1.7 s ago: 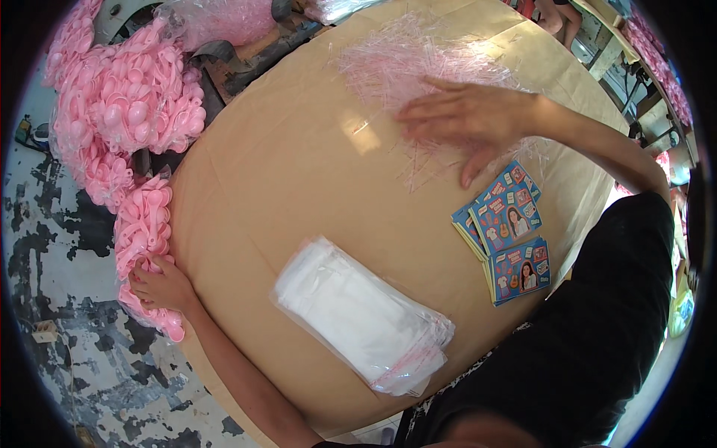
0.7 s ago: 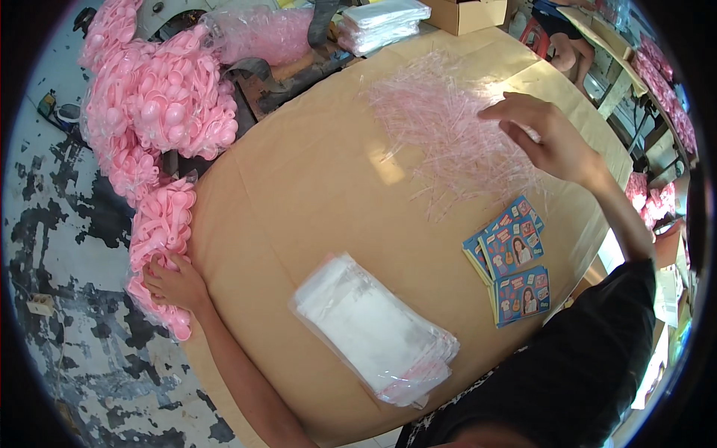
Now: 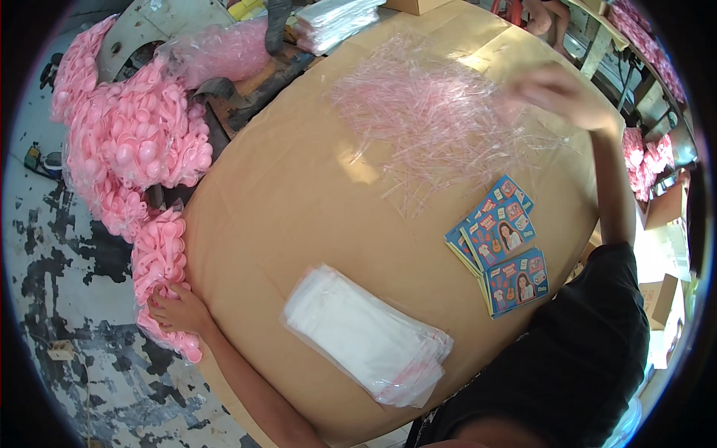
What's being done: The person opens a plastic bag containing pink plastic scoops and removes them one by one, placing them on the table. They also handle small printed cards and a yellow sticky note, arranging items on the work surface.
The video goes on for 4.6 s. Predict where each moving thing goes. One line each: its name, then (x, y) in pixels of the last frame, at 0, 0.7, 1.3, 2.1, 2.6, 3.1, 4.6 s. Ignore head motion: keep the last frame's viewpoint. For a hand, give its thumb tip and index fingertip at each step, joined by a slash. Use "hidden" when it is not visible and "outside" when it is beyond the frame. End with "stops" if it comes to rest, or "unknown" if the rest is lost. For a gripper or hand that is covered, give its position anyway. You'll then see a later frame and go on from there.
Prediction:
right hand: (524, 100)/(501, 103) (539, 65)/(528, 61) (565, 110)/(541, 90) (481, 157)/(478, 82) (485, 121)/(469, 57) (498, 83)/(489, 57) (532, 58)/(521, 48)

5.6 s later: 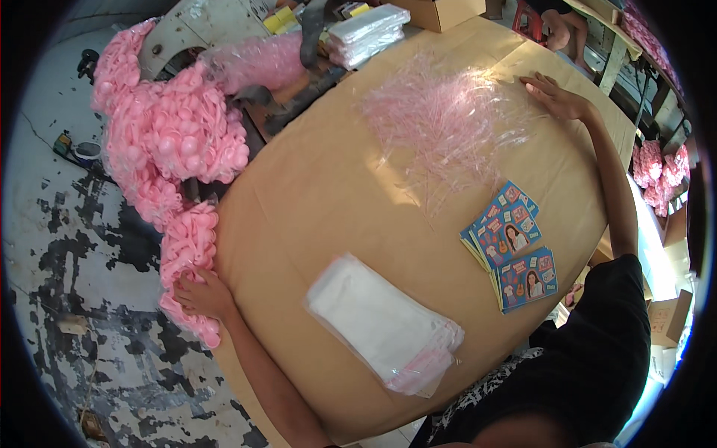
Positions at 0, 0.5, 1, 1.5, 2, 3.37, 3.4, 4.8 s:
left hand: (198, 267)/(185, 273) (198, 274)/(185, 279) (197, 270)/(184, 275) (198, 275)/(185, 282) (198, 270)/(187, 278) (198, 267)/(185, 272) (198, 267)/(184, 272) (477, 264)/(473, 213)
right hand: (530, 90)/(526, 81) (528, 72)/(514, 62) (511, 54)/(499, 60) (446, 36)/(452, 55) (422, 33)/(422, 63) (524, 200)/(514, 188) (522, 206)/(510, 189) (539, 294)/(528, 257)

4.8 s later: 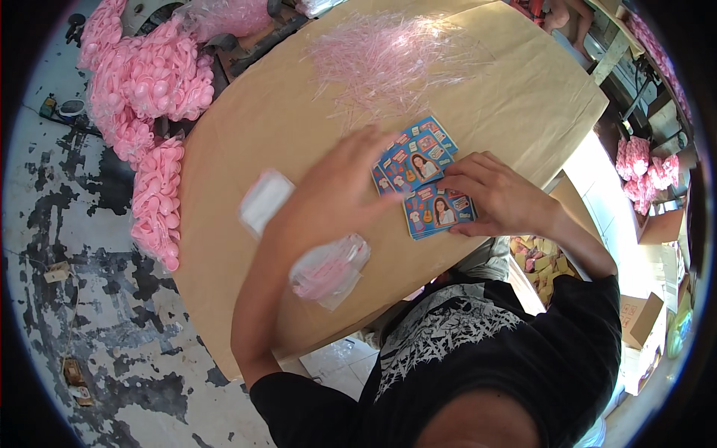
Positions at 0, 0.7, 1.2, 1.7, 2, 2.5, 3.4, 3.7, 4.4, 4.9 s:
stack of blue printed cards: (438, 211) (449, 206) (415, 153) (414, 155) (419, 157) (415, 162) (427, 165) stops
stack of blue printed cards: (414, 158) (414, 151) (376, 178) (376, 171) (382, 170) (387, 176) (459, 153) (461, 158) stops
left hand: (383, 179)/(382, 132) (405, 179)/(408, 127) (381, 209)/(369, 142) (391, 194)/(382, 134) (395, 192)/(391, 133) (405, 190)/(401, 128) (413, 196)/(409, 146) (414, 198)/(410, 149) stops
right hand: (462, 227)/(448, 185) (474, 220)/(452, 193) (442, 178)/(417, 138) (441, 175)/(415, 142) (440, 181)/(420, 145) (436, 182)/(413, 147) (387, 90)/(380, 86) (409, 115)/(402, 114) (400, 104)/(391, 99) (402, 103)/(398, 99)

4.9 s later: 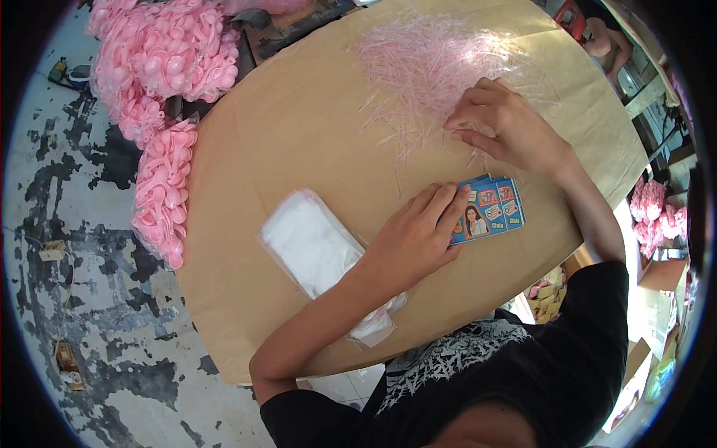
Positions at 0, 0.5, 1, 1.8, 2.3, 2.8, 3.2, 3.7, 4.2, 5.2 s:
stack of blue printed cards: (479, 213) (482, 209) (479, 209) (475, 219) (479, 212) (483, 208) (479, 209) (466, 207) (467, 205) (468, 198)
left hand: (454, 244)/(466, 188) (458, 238)/(469, 186) (457, 237)/(464, 188) (447, 254)/(465, 194) (453, 243)/(465, 187) (461, 234)/(468, 187) (458, 236)/(465, 188) (455, 224)/(448, 164) (454, 247)/(449, 175) (454, 233)/(448, 172)
right hand: (465, 134)/(462, 129) (453, 168)/(429, 171) (513, 165)/(499, 165) (484, 171)/(451, 143) (481, 144)/(462, 128) (523, 118)/(508, 119) (519, 195)/(508, 149) (501, 233)/(488, 170) (504, 227)/(513, 154) (459, 241)/(480, 179)

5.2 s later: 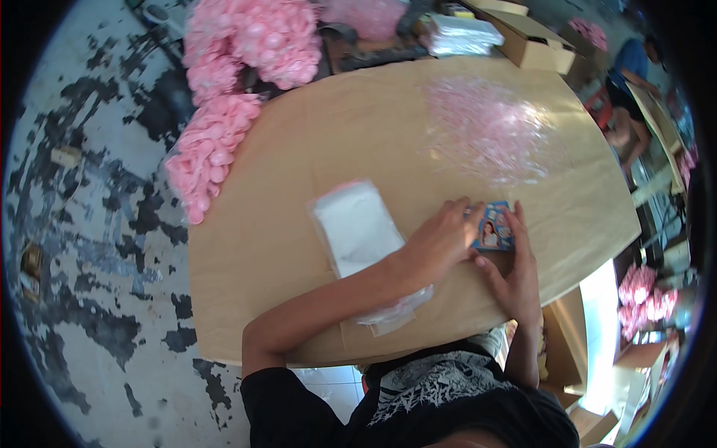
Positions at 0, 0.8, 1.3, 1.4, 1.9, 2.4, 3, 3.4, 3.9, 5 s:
clear bag of pink scoops: (210, 151) (210, 151) (210, 151) (210, 151) (211, 154) (179, 158) (199, 255) (264, 234) (238, 233) (248, 225)
stack of blue printed cards: (491, 227) (477, 240) stops
left hand: (473, 255)/(479, 203) (394, 119)/(461, 135) (262, 81)/(251, 67) (220, 125)/(192, 105) (185, 185)/(188, 196) (116, 136)/(124, 132) (117, 139)/(107, 149) (231, 101)/(212, 107) (204, 172)/(229, 152) (224, 166)/(224, 144)
right hand: (480, 259)/(506, 209) (409, 313)/(399, 284) (447, 266)/(431, 250) (474, 211)/(449, 192) outside outside (230, 97)/(196, 80) (266, 164)/(253, 142) (231, 160)/(228, 136) (270, 139)/(266, 125)

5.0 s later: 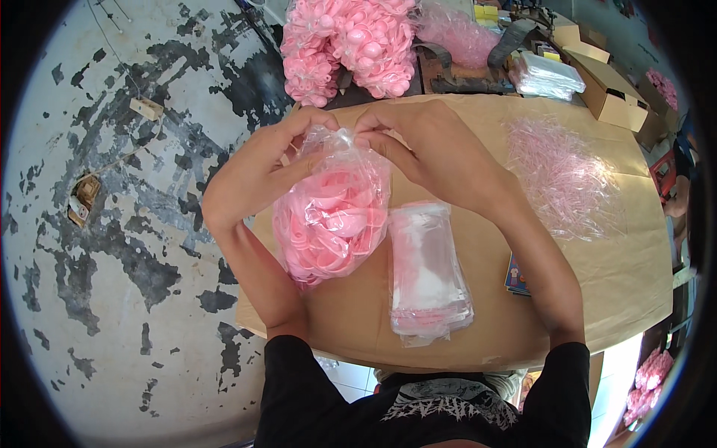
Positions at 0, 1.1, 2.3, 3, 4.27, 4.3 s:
clear bag of pink scoops: (332, 213) (346, 215) (347, 213) (349, 212) (358, 208) (358, 208)
left hand: (323, 157)/(328, 138) (325, 139)/(334, 123) (327, 132)/(334, 120) (342, 134)/(359, 114) (327, 134)/(340, 122) (325, 135)/(338, 122)

